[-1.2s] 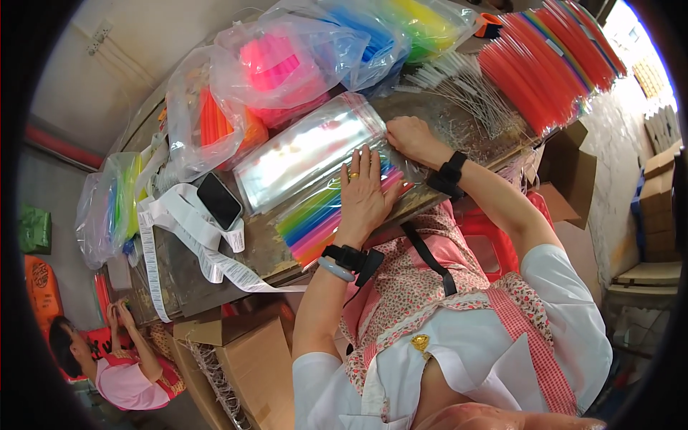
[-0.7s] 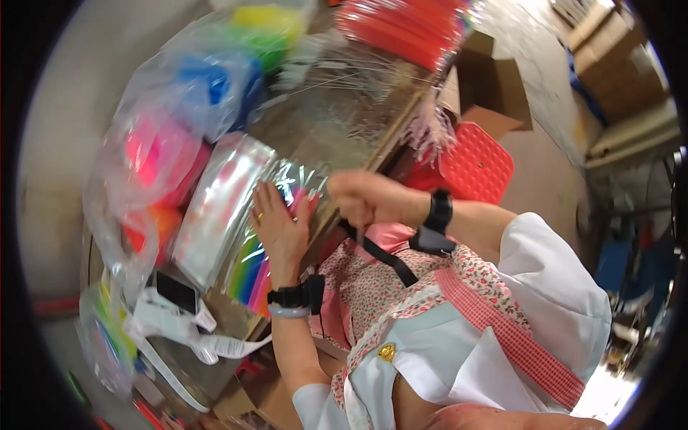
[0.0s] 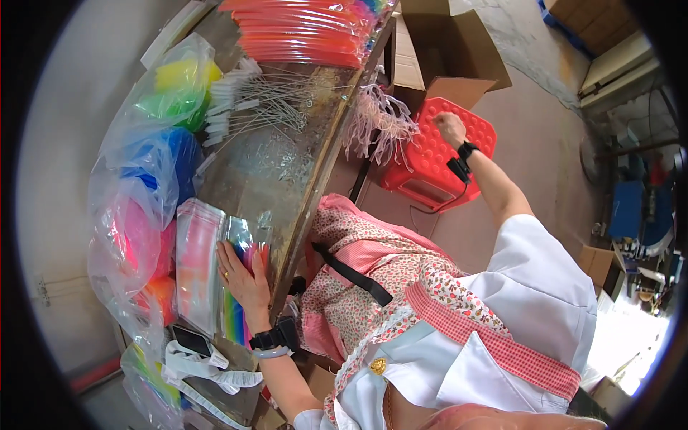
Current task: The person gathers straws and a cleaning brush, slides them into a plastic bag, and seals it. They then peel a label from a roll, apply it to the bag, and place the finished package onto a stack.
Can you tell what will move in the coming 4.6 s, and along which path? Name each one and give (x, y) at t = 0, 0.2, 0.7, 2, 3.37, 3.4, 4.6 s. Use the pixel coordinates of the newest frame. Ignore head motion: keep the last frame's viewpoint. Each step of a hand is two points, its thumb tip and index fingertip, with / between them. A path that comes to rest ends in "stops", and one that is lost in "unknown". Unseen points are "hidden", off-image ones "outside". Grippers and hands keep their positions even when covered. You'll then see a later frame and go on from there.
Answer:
clear bag of rainbow straws: (243, 282) (243, 283) (243, 281) (253, 285) (256, 293) (256, 294) (252, 302)
left hand: (255, 254)/(224, 241) (256, 256)/(224, 242) (257, 257)/(225, 243) (266, 241)/(251, 229) (271, 245)/(258, 229) (272, 245)/(257, 229) (285, 267)/(279, 249)
right hand: (438, 123)/(432, 121) (419, 113)/(415, 109) (414, 129)/(407, 121) (239, 195)/(238, 184) (274, 221)/(271, 216) (275, 222)/(271, 218) (253, 219)/(243, 219)

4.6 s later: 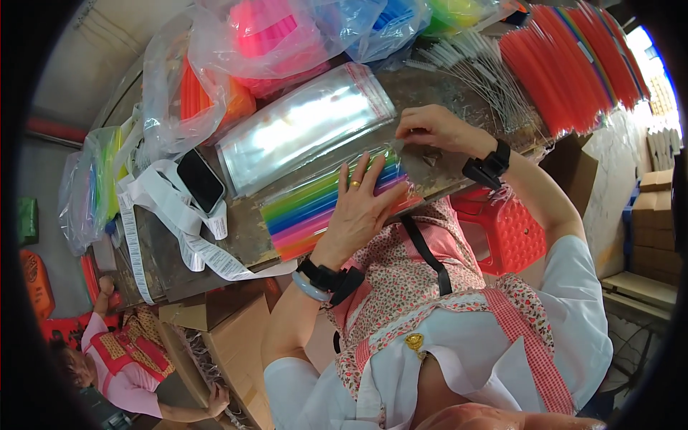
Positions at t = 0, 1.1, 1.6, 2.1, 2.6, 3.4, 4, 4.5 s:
clear bag of rainbow straws: (333, 204) (332, 203) (323, 206) (321, 213) (322, 217) (322, 213) (331, 198) (336, 204)
long white strip of labels: (177, 218) (177, 218) (177, 218) (177, 218) (177, 218) (178, 239) (178, 216) (178, 216)
small white label sticker: hidden hidden hidden hidden hidden (247, 272) (330, 180) (328, 199)
left hand: (389, 202)/(406, 184) (394, 207)/(409, 186) (388, 192)/(382, 154) (346, 211)/(323, 185) (256, 269)/(248, 262) (263, 281)/(260, 263) (251, 293)/(234, 284) (269, 262)/(271, 247)
right hand: (407, 141)/(399, 133) (384, 141)/(379, 136) (387, 194)/(379, 154) (375, 198)/(367, 154) (349, 237)/(330, 222) (261, 269)/(252, 264) (343, 182)/(340, 172) (383, 182)/(385, 155)

